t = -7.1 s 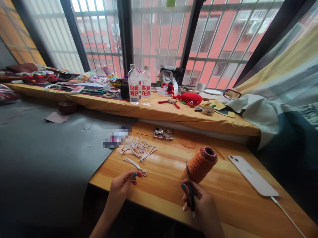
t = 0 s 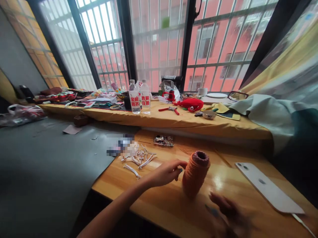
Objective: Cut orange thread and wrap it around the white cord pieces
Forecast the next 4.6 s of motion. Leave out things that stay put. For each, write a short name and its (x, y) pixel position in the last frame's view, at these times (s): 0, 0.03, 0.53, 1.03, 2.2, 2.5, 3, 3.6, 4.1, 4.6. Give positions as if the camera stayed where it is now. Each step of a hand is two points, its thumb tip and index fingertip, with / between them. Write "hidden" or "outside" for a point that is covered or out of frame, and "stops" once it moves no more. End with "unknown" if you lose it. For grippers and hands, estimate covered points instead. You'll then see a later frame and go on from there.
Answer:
black-handled scissors: (230, 221) (220, 219) (205, 196) (229, 203) (204, 229) (194, 205) (192, 200) (196, 200) (193, 200) (193, 202)
orange thread spool: (195, 174) (195, 174) (200, 175) (204, 180) (204, 172) stops
left hand: (180, 171)/(191, 168) (181, 170)/(191, 170) (186, 179)/(195, 173) (174, 179)/(182, 182) (130, 187)/(138, 183) (125, 188)/(133, 184) (123, 191)/(132, 187) (142, 166)/(150, 164) (128, 182)/(138, 178) (127, 168)/(135, 166)
right hand: (205, 200)/(213, 187) (201, 198)/(211, 186) (190, 186)/(193, 176) (207, 193)/(209, 179) (191, 217)/(188, 232) (184, 190)/(186, 209) (182, 188)/(186, 205) (184, 191)/(189, 207) (183, 189)/(187, 205) (181, 193)/(190, 211)

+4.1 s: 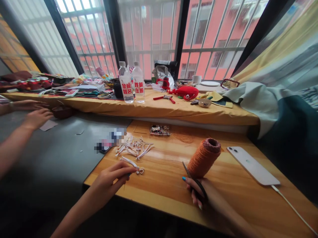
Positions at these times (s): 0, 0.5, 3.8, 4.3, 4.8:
black-handled scissors: (195, 185) (195, 187) (232, 140) stops
left hand: (128, 175)/(138, 171) (125, 162)/(133, 159) (85, 129)/(96, 125) (71, 130)/(92, 139) (172, 176)/(175, 163)

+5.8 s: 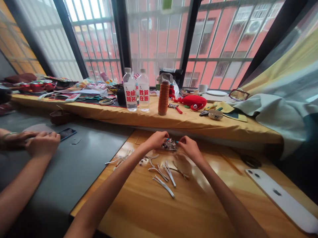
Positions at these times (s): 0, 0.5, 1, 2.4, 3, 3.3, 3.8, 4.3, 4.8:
white cord piece: (180, 171) (181, 173) (204, 165) (202, 179) (194, 172) (176, 162) (149, 147) (192, 173) (194, 173)
folded white cord piece: (169, 173) (169, 173) (169, 173) (169, 173) (169, 173) (163, 165) (149, 164) (162, 168) (162, 168)
bunch of white cord pieces: (122, 159) (122, 159) (122, 159) (122, 159) (139, 170) (134, 172) (136, 167) stops
left hand: (166, 139)/(169, 139) (169, 153)/(172, 151) (131, 185)/(129, 166) (177, 149)/(177, 143) (153, 162)/(154, 159) (153, 160)/(151, 159) (147, 142)/(149, 144) (193, 172)/(192, 174) (194, 171)/(193, 171)
right hand: (178, 143)/(178, 145) (190, 173)/(191, 177) (212, 163)/(209, 159) (199, 169)/(193, 164) (196, 173)/(192, 164) (165, 189)/(152, 182) (151, 178)/(150, 165) (194, 177)/(189, 183) (197, 181)/(188, 179)

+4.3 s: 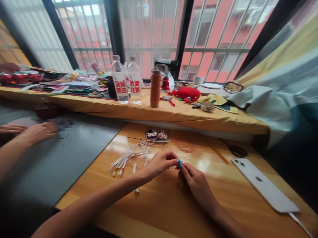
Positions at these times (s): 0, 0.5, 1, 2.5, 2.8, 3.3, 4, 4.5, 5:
white cord piece: (180, 162) (183, 162) (186, 162) (185, 162) (188, 156) (202, 162) (195, 152) (180, 154) (178, 149)
left hand: (180, 161)/(179, 163) (182, 160)/(182, 161) (183, 163)/(185, 156) (178, 163)/(184, 157) (171, 157)/(175, 159) (186, 173)/(174, 183) (175, 150)/(165, 157) (158, 148)/(154, 151) (157, 136)/(155, 141)
right hand: (181, 166)/(177, 171) (185, 169)/(177, 168) (190, 166)/(187, 175) (192, 161)/(189, 161) (204, 156)/(205, 157) (216, 152)/(218, 155) (219, 148)/(222, 156) (199, 159)/(205, 165) (199, 163)/(194, 160)

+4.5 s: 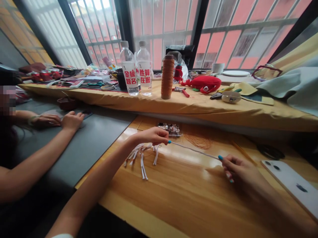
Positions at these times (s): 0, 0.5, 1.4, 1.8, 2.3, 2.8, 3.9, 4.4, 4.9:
white cord piece: (195, 150) (192, 145) (188, 141) (189, 147) (191, 151) (192, 153) (219, 164) (214, 165) (213, 165)
left hand: (170, 142)/(164, 145) (168, 129)/(165, 135) (165, 123)/(162, 124) (168, 128)/(163, 129) (164, 128)/(161, 129) (163, 124)/(158, 125) (191, 157)/(182, 158) (207, 185)/(210, 187) (198, 170)/(199, 173)
right hand: (219, 158)/(226, 165) (218, 163)/(211, 159) (217, 166)/(212, 161) (209, 167)/(207, 173) (212, 176)/(205, 176) (221, 185)/(212, 184) (239, 158)/(229, 163) (203, 170)/(195, 168) (214, 160)/(205, 158)

